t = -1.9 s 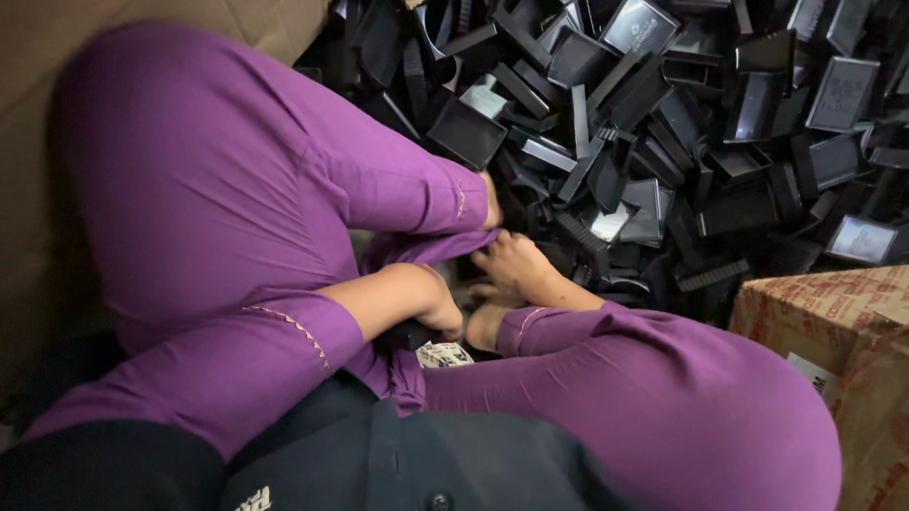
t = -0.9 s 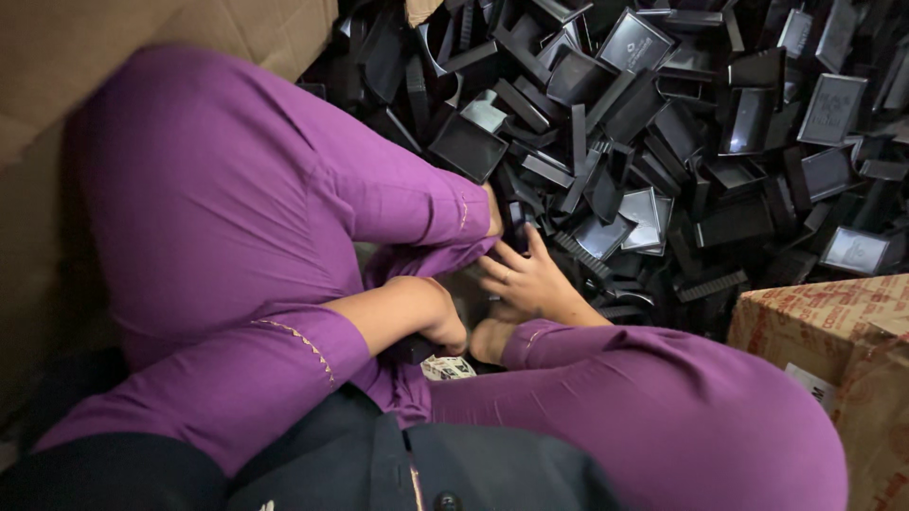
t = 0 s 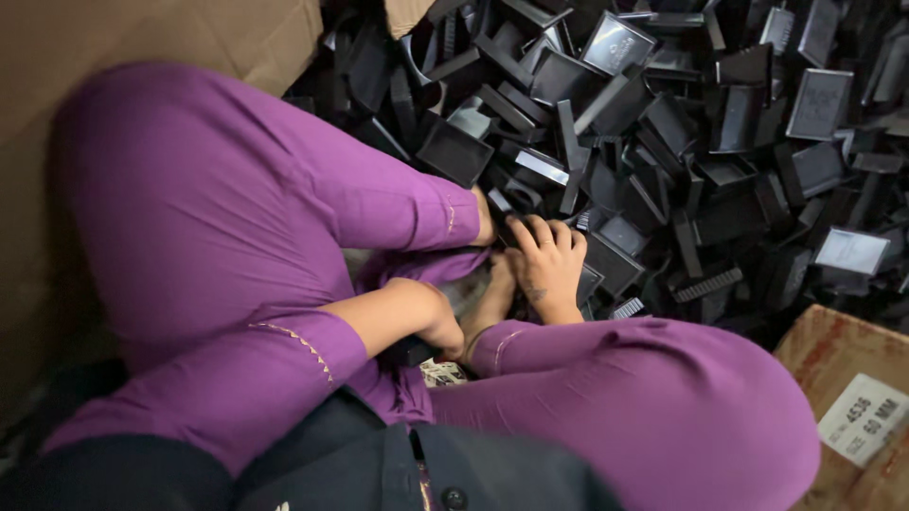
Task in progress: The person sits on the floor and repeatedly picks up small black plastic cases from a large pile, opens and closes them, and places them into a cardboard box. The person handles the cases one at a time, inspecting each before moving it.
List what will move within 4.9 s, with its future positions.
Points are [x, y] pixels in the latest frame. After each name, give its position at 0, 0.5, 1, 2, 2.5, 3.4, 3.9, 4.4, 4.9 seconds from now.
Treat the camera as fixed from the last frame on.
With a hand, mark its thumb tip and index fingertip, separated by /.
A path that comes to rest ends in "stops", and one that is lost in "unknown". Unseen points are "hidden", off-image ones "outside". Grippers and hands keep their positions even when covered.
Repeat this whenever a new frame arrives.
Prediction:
black ribbed plastic case half: [409, 351] [417, 350] [424, 349] [469, 220] [502, 271] [528, 241] [561, 232] [473, 197] [492, 213]
left hand: [439, 360]/[428, 345] [431, 370]/[425, 337] [397, 379]/[428, 338] [488, 178]/[493, 169] [533, 263]/[526, 244] [532, 272]/[538, 220] [519, 233]/[504, 191] [491, 221]/[471, 181] [501, 224]/[485, 191]
right hand: [510, 251]/[512, 218] [507, 248]/[511, 207] [501, 240]/[517, 185] [650, 185]/[710, 152] [526, 210]/[515, 234] [565, 199]/[553, 212] [558, 255]/[565, 234] [548, 226]/[548, 183] [584, 211]/[594, 189]

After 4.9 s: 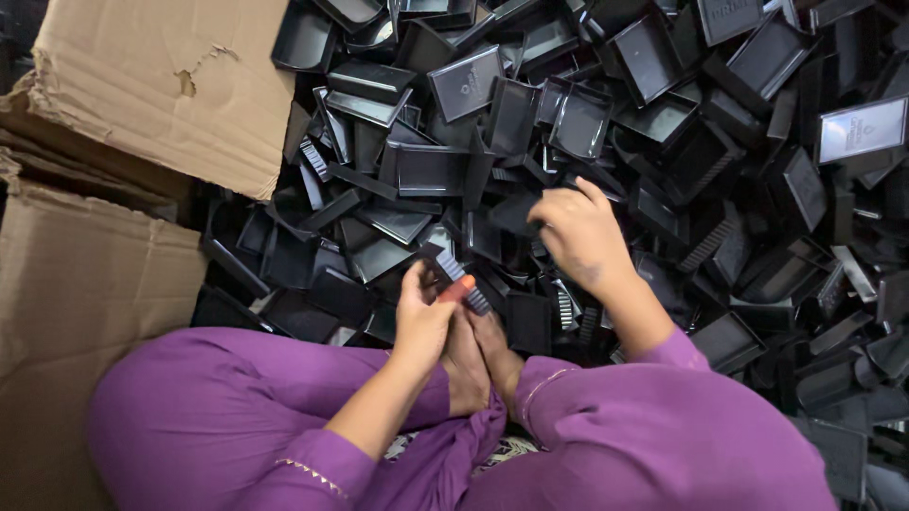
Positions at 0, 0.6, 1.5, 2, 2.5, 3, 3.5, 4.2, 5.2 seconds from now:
black ribbed plastic case half: [456, 278] [473, 275] [218, 78] hidden hidden hidden hidden hidden hidden
black plastic case lid: [520, 213] [501, 269] [225, 67] hidden hidden hidden hidden hidden hidden
shallow black plastic case tray: hidden hidden hidden [464, 247] [423, 216] stops
black ribbed plastic case half: hidden hidden hidden [526, 243] [516, 334] [526, 282] [497, 303] [478, 287] [483, 279]
black plastic case lid: hidden hidden hidden hidden [481, 297] [437, 271] [475, 309] [468, 290] [486, 290]
left hand: [469, 286]/[440, 259] [496, 309]/[469, 250] [296, 182]/[261, 139] [462, 315]/[430, 253] [494, 343]/[476, 289] [443, 298]/[439, 269] [469, 295]/[468, 253] [483, 313]/[450, 254] [488, 305]/[453, 273]
right hand: [539, 237]/[536, 210] [510, 318]/[500, 248] [510, 307]/[504, 267] [536, 247]/[534, 217] [491, 319]/[477, 298] [528, 284]/[520, 239] [495, 308]/[479, 256] [491, 330]/[476, 257] [499, 304]/[492, 256]

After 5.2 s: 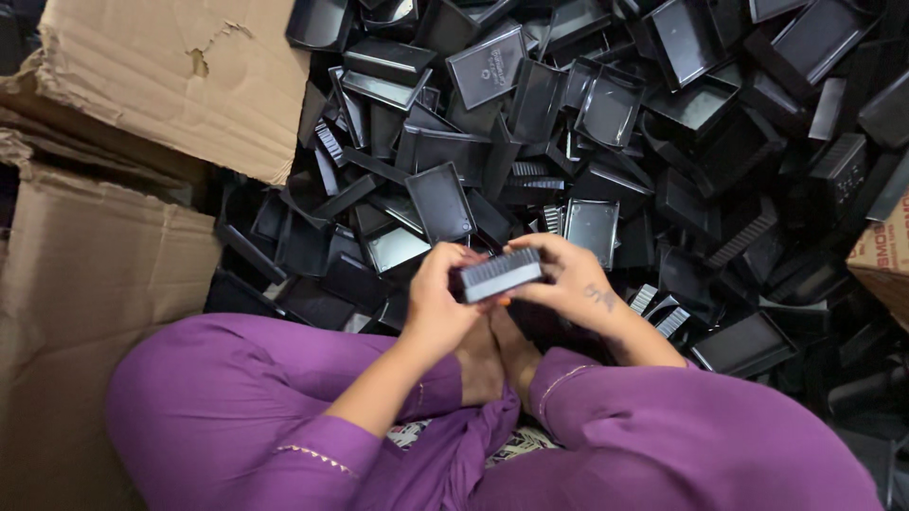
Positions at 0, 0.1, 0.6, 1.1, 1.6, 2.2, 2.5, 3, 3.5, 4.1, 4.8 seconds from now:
black ribbed plastic case half: [500, 270] [498, 265] [512, 270] [516, 284] [511, 301] [512, 308] [493, 279] [489, 281] [490, 284] [491, 299] [491, 292]
black plastic case lid: [503, 281] [502, 278] [516, 277] [520, 289] [516, 305] [518, 311] [511, 279] [511, 284] [510, 285] [514, 299] [509, 295]
left hand: [505, 296]/[470, 263] [506, 294]/[466, 262] [499, 293]/[484, 254] [514, 324]/[500, 266] [522, 346]/[503, 280] [529, 350]/[503, 279] [519, 317]/[503, 260] [514, 305]/[482, 250] [521, 312]/[499, 255] [501, 288]/[505, 275] [518, 326]/[522, 298]
right hand: [517, 295]/[510, 246] [519, 286]/[514, 244] [522, 284]/[513, 239] [533, 280]/[517, 243] [532, 294]/[508, 267] [527, 295]/[500, 276] [519, 295]/[505, 230] [519, 334]/[508, 238] [509, 340]/[504, 241] [519, 349]/[499, 244] [519, 346]/[497, 255]

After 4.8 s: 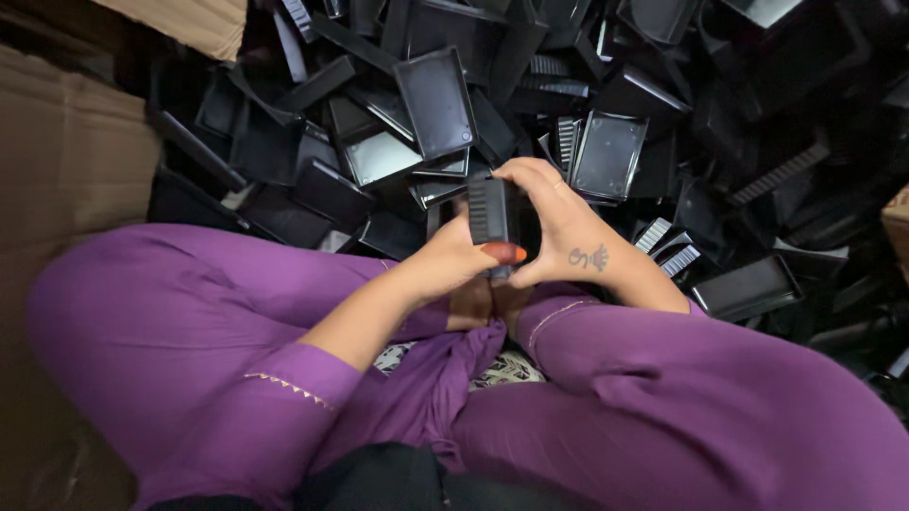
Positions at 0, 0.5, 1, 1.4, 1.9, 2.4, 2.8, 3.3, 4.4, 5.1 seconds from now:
black ribbed plastic case half: [487, 216] [490, 220] [512, 203] [519, 194] [515, 232] hidden hidden hidden hidden hidden
black plastic case lid: [507, 220] [507, 219] [522, 198] [530, 187] [520, 241] hidden hidden hidden hidden hidden
black ribbed plastic case half: hidden hidden hidden hidden hidden hidden [686, 117] [494, 190] [487, 213] [492, 215]
glossy black plastic case lid: [608, 155] [608, 155] [608, 155] [608, 155] [608, 155] [608, 155] [608, 155] [603, 155] [504, 214] [513, 214]
left hand: [514, 254]/[520, 224] [507, 238]/[520, 225] [532, 235]/[519, 195] [538, 241]/[521, 219] [502, 278]/[482, 257] [349, 97]/[297, 18] [474, 169]/[447, 99] [470, 166]/[473, 139] [474, 141]/[506, 154] [508, 210]/[518, 190]
right hand: [514, 276]/[500, 173] [504, 284]/[498, 162] [512, 268]/[526, 140] [511, 265]/[548, 131] [529, 248]/[511, 210] [650, 141]/[704, 88] [643, 149]/[671, 134] [567, 186]/[609, 120] [506, 253]/[505, 203] [506, 273]/[491, 158]

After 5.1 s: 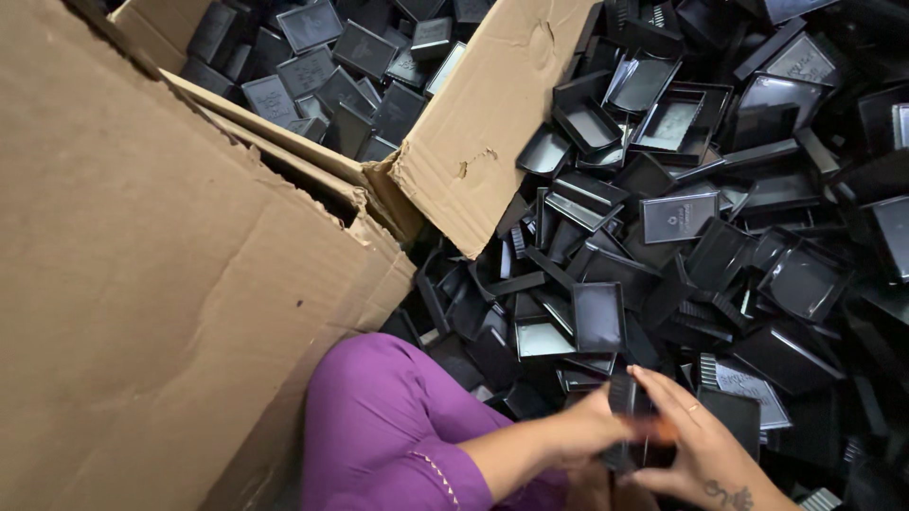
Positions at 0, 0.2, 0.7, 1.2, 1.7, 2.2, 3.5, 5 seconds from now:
black plastic case lid: hidden hidden hidden hidden [531, 312] [516, 311] [495, 318] [560, 326]
left hand: [642, 420]/[655, 406] [639, 418]/[647, 390] [599, 250]/[550, 153] [557, 300]/[547, 277] [579, 321]/[543, 300] [554, 304]/[508, 239] [463, 243]/[494, 269] [542, 284]/[566, 295]
right hand: [631, 482]/[633, 367] [638, 479]/[647, 369] [685, 417]/[714, 361] [702, 440]/[739, 375] outside outside outside [767, 290]/[816, 271]

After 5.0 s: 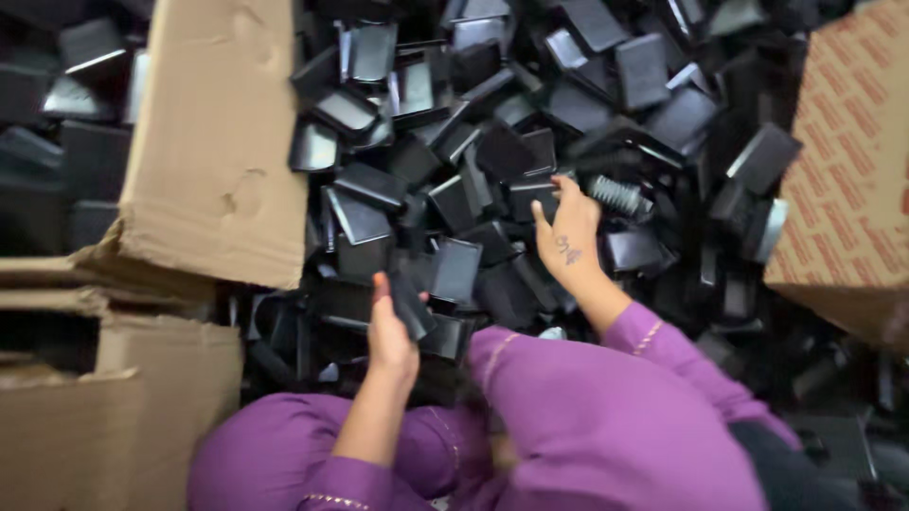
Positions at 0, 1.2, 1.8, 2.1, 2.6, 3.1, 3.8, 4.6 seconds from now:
black plastic case lid: [409, 304] [405, 268] [376, 269] [402, 223] hidden hidden hidden hidden
black ribbed plastic case half: [614, 196] [414, 256] [383, 277] [408, 228] hidden hidden hidden hidden
black ribbed plastic case: hidden hidden hidden hidden hidden [358, 293] [416, 282] [413, 273]
left hand: [375, 276]/[401, 274] [437, 291]/[402, 249] [344, 275]/[377, 259] [348, 278]/[386, 271] [375, 285]/[386, 278] [399, 282]/[389, 266] [406, 299]/[403, 257] [423, 304]/[407, 253]
right hand: [539, 200]/[560, 173] [420, 251]/[403, 224] [415, 294]/[390, 254] [402, 232]/[406, 207] [509, 244]/[544, 206] [431, 338]/[394, 274] [444, 277]/[428, 244] [449, 323]/[423, 251]

